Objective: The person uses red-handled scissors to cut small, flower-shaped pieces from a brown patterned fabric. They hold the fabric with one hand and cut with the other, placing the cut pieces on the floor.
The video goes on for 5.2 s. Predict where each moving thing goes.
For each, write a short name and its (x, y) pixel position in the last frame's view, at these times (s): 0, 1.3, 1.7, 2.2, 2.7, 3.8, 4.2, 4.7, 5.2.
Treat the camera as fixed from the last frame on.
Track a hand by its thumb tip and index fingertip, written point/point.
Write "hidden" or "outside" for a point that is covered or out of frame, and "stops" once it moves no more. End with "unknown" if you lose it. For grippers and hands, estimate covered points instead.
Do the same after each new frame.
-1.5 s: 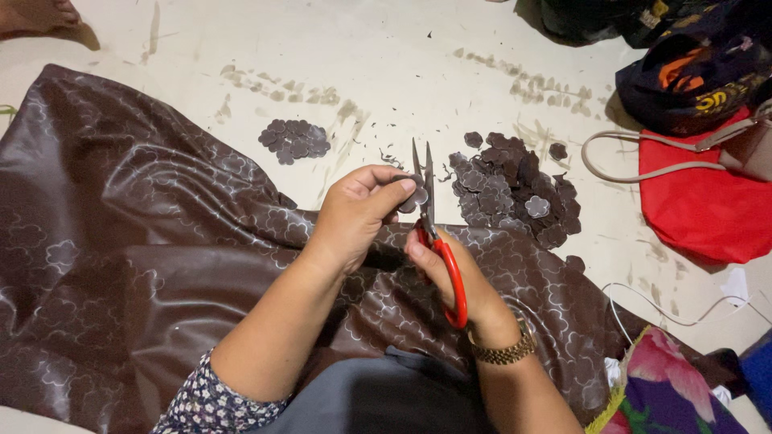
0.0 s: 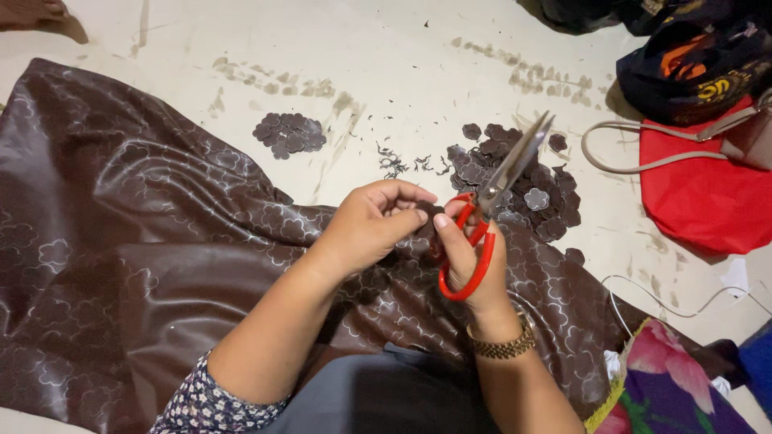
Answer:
red-handled scissors: (482, 207) (478, 206) (424, 232) (420, 231) (419, 229) (418, 230) (418, 231) (419, 233) (422, 235)
small brown flower-shaped fabric piece: (429, 213) (416, 197) (398, 176) (402, 177) (402, 176) (400, 179) (401, 180) (400, 181) (402, 187)
left hand: (424, 214)/(433, 203) (411, 198)/(411, 193) (393, 181)/(394, 172) (401, 184)/(394, 175) (399, 185)/(393, 173) (399, 187)/(391, 168) (401, 192)/(393, 173) (400, 186)/(394, 182) (404, 195)/(400, 189)
right hand: (442, 219)/(444, 216) (438, 219)/(437, 231) (393, 257)/(399, 243) (397, 253)/(400, 246) (409, 246)/(401, 251) (411, 245)/(406, 256) (408, 252)/(400, 256) (416, 255)/(397, 253) (418, 262)/(398, 256)

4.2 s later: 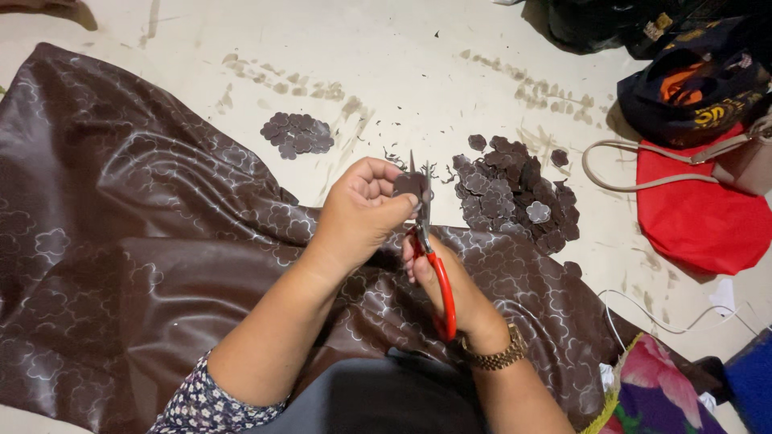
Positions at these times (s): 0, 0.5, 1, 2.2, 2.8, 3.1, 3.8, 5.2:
small brown flower-shaped fabric piece: (410, 187) (409, 188) (410, 194) (417, 203) (419, 202) (414, 202) (413, 206) (405, 197)
left hand: (409, 198)/(402, 179) (409, 192)/(403, 189) (412, 202)/(409, 195) (418, 207)/(414, 213) (422, 206)/(422, 205) (417, 207)/(414, 207) (416, 202)/(416, 209) (408, 191)/(409, 192)
right hand: (415, 259)/(404, 262) (423, 262)/(401, 259) (425, 269)/(402, 262) (435, 271)/(397, 254) (432, 260)/(404, 247) (427, 263)/(406, 260) (425, 268)/(402, 243) (422, 245)/(411, 266)

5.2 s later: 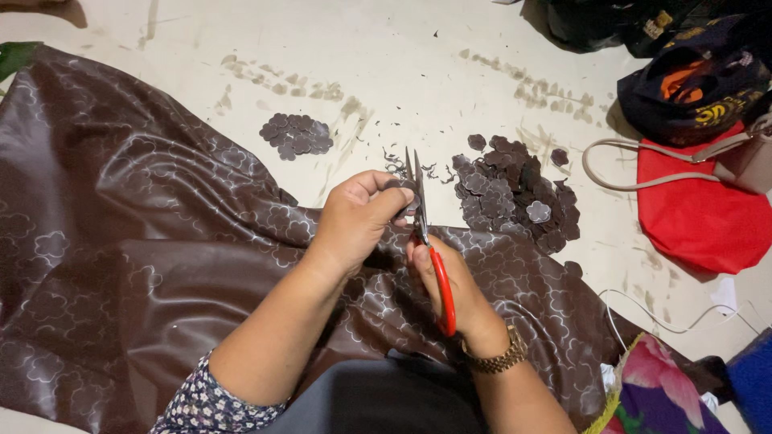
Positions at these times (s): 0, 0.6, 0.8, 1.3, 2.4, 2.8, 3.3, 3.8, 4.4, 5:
small brown flower-shaped fabric piece: (404, 198) (396, 197) (393, 193) (392, 192) (381, 178) (387, 172) (389, 183) stops
left hand: (408, 192)/(409, 192) (399, 190)/(401, 190) (395, 187)/(398, 188) (395, 186)/(397, 189) (387, 180)/(386, 184) (393, 179)/(396, 179) (394, 190)/(390, 170) (396, 199)/(386, 172) (395, 195)/(382, 171) (391, 197)/(379, 170)
right hand: (421, 245)/(411, 267) (417, 248)/(412, 267) (414, 247)/(415, 269) (413, 247)/(417, 270) (408, 248)/(418, 273) (421, 241)/(412, 261) (410, 257)/(404, 263) stops

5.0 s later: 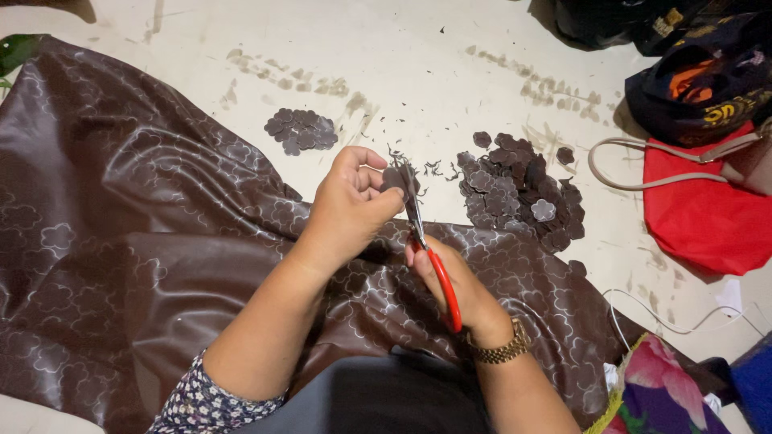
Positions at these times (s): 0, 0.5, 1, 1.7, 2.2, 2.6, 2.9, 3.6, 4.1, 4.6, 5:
red-handled scissors: (420, 237) (422, 238) (422, 239) (425, 241) (430, 238) (432, 238) (435, 235) (429, 235) stops
small brown flower-shaped fabric piece: (398, 182) (404, 185) (408, 185) (406, 188) (417, 196) (419, 200) (422, 205) (413, 203) (412, 202) (411, 198) (405, 197)
left hand: (396, 193)/(385, 166) (403, 191)/(390, 175) (406, 191)/(394, 188) (408, 196)/(405, 189) (421, 203)/(417, 201) (419, 199)/(419, 198) (423, 201)/(422, 202) (414, 200)/(412, 206) (413, 197)/(410, 211) (412, 192)/(414, 197) (407, 191)/(410, 194)
right hand: (418, 250)/(413, 266) (418, 254)/(410, 265) (414, 256)/(407, 264) (427, 260)/(411, 266) (430, 260)/(404, 238) (432, 261)/(407, 242) (431, 254)/(410, 253) (425, 252)/(408, 254) (429, 248)/(414, 263) (426, 241)/(413, 259) (425, 239)/(416, 261)

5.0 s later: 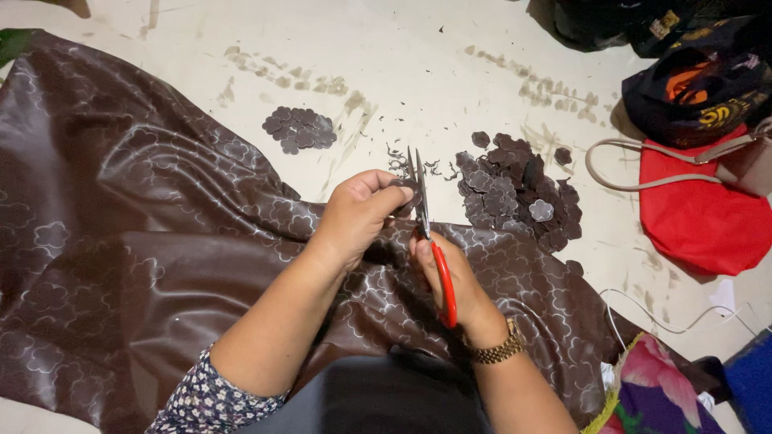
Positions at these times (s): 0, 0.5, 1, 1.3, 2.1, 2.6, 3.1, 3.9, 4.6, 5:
small brown flower-shaped fabric piece: (404, 197) (401, 197) (390, 188) (390, 191) (394, 193) (388, 193) (390, 197) (386, 195) (393, 191) (393, 191)
left hand: (406, 191)/(409, 194) (405, 189)/(407, 192) (400, 186)/(399, 187) (397, 187)/(397, 192) (401, 190)/(401, 196) (399, 194)/(400, 191) (400, 196)/(400, 197) (395, 194)/(392, 194) (398, 197)/(401, 181) (398, 196)/(388, 173)
right hand: (423, 239)/(415, 260) (419, 241)/(416, 264) (413, 244)/(409, 260) (414, 249)/(405, 260) (417, 247)/(410, 259) (413, 249)/(406, 259) (416, 249)/(408, 262) (417, 246)/(411, 263) (419, 250)/(407, 262) (408, 263)/(401, 265)

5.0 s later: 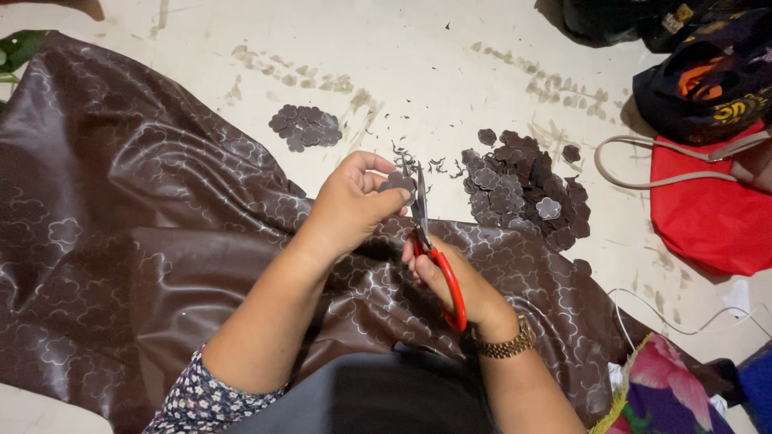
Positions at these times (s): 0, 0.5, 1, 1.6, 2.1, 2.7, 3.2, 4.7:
left hand: (403, 193)/(394, 170) (407, 196)/(393, 172) (404, 195)/(391, 172) (404, 197)/(390, 171) (400, 193)/(386, 171) (402, 191)/(388, 170) (409, 190)/(397, 176) (417, 199)/(407, 193)
right hand: (413, 261)/(406, 263) (418, 252)/(413, 260) (420, 254)/(413, 264) (422, 251)/(417, 265) (423, 249)/(417, 265) (421, 251)/(416, 261) (426, 251)/(417, 260) (428, 260)/(410, 257)

